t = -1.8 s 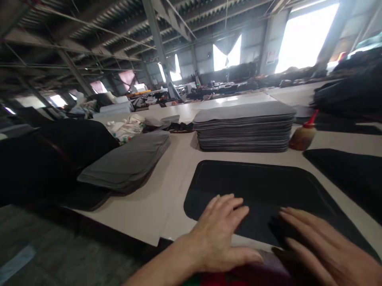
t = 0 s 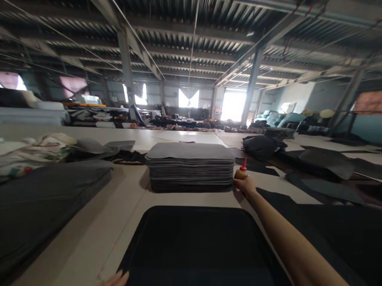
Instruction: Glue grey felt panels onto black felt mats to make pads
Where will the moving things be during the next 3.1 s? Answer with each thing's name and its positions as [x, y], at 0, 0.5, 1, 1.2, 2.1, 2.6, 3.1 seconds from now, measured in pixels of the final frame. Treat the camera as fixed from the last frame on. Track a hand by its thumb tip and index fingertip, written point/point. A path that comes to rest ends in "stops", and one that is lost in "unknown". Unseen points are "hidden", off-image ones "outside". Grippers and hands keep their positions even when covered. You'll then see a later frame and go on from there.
glue bottle with red nozzle: hidden hidden [205, 256] [186, 284] outside outside outside

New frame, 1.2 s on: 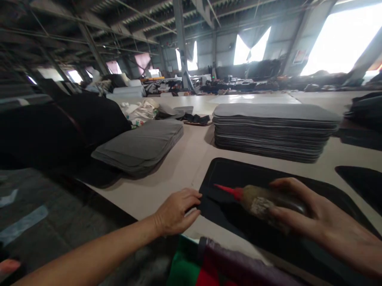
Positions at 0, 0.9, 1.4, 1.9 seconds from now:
glue bottle with red nozzle: [266, 204] [231, 201] [223, 196] [224, 194]
right hand: [271, 203]/[267, 189] [235, 193]/[232, 189] [227, 187]/[225, 187] [227, 182]/[226, 183]

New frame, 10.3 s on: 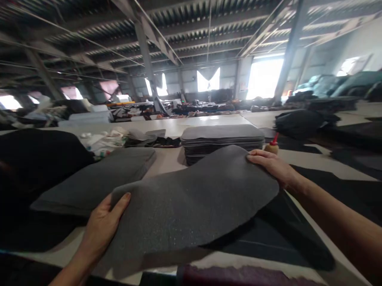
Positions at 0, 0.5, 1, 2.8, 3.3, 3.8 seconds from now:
grey felt panel: [191, 203] [225, 202] [220, 209] [249, 216] [248, 218] [232, 218]
left hand: [132, 194]/[130, 192] [182, 185]/[178, 188] [184, 190]/[181, 190] [181, 195]/[177, 196] [182, 200]/[179, 195] [204, 196]/[203, 188]
right hand: [246, 159]/[248, 158] [313, 200]/[310, 200] [311, 210]/[306, 212] unknown

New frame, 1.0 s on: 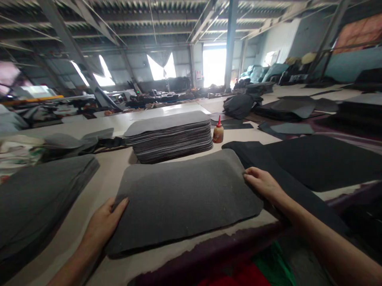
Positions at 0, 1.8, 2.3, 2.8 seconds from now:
grey felt panel: [185, 199] [210, 195] [210, 196] [196, 202]
left hand: [130, 197]/[129, 198] [132, 203]/[129, 206] [134, 208]/[130, 203] [157, 195]/[156, 187]

